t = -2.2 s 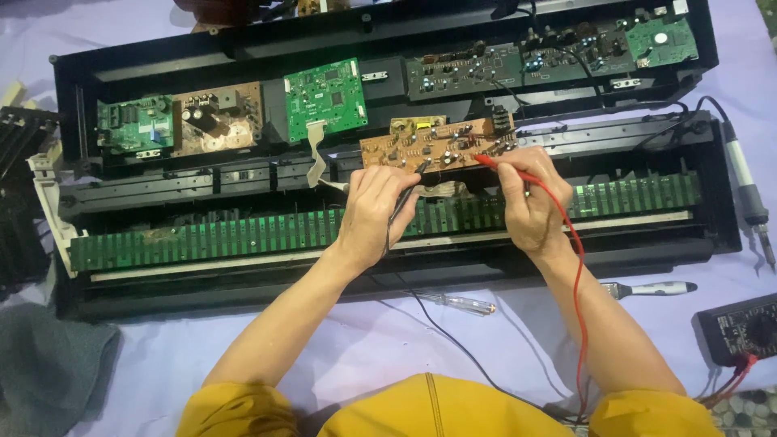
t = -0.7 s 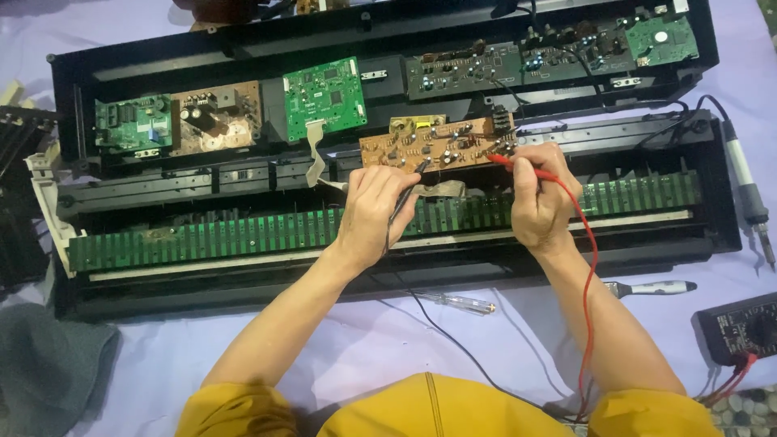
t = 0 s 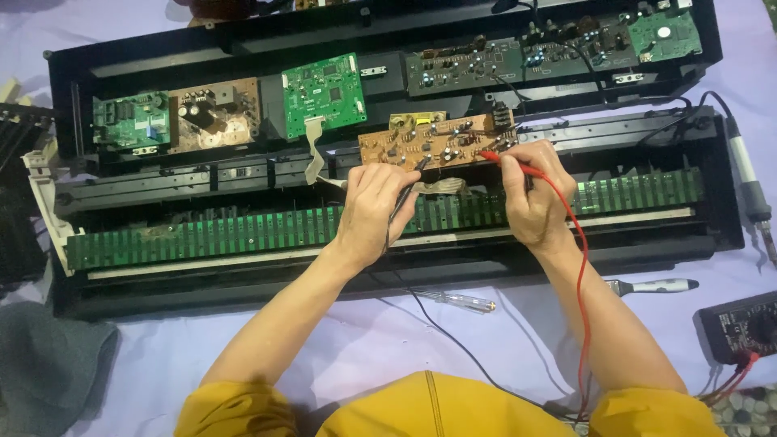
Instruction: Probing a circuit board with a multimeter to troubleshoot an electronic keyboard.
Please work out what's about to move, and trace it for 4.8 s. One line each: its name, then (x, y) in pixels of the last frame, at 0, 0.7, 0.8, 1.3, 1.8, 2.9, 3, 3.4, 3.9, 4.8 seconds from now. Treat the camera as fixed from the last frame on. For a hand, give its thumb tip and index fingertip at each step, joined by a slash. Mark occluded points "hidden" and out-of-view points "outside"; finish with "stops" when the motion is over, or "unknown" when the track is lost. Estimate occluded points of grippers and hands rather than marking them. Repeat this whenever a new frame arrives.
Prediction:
red multimeter probe: (507, 163) (514, 167) (514, 165) (509, 169) (512, 169) (505, 171) (504, 172) (497, 175) (488, 180) (486, 178)
right hand: (508, 152)/(502, 156) (509, 154)/(505, 157) (507, 154)/(502, 158) (499, 158)/(496, 161) (505, 158)/(502, 162) (496, 161)/(492, 164) (495, 162)/(493, 163) (485, 168)/(483, 167) (473, 175)/(473, 172) (474, 174)/(472, 169)

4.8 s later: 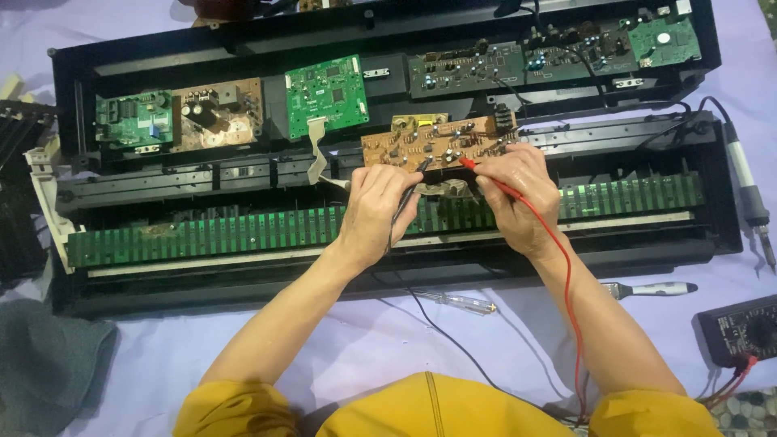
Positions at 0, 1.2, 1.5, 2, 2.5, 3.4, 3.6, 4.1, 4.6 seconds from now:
black multimeter probe: (412, 186) (412, 186) (413, 187) (413, 187) (414, 187) (393, 185) stops

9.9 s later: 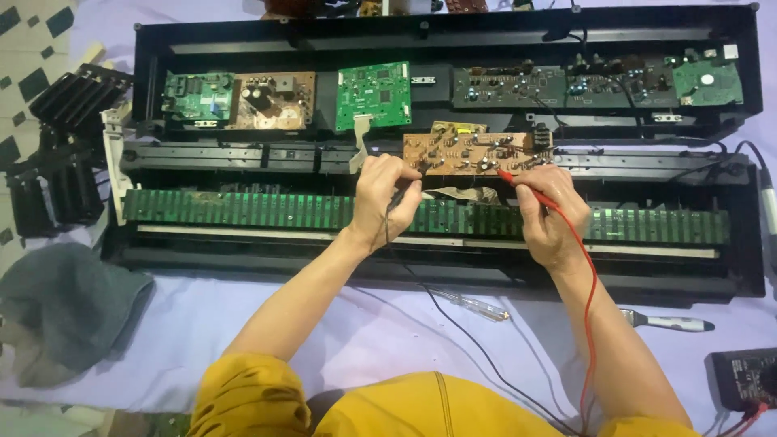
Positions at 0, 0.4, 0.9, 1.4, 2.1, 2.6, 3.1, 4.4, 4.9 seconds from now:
red multimeter probe: (524, 188) (524, 187) (523, 188) (473, 187) stops
right hand: (520, 182)/(513, 182) (518, 180)/(512, 180) (521, 182)/(513, 181) (468, 185)/(464, 179) (461, 183)/(459, 178) (460, 181)/(458, 175) (456, 186)/(456, 178) stops

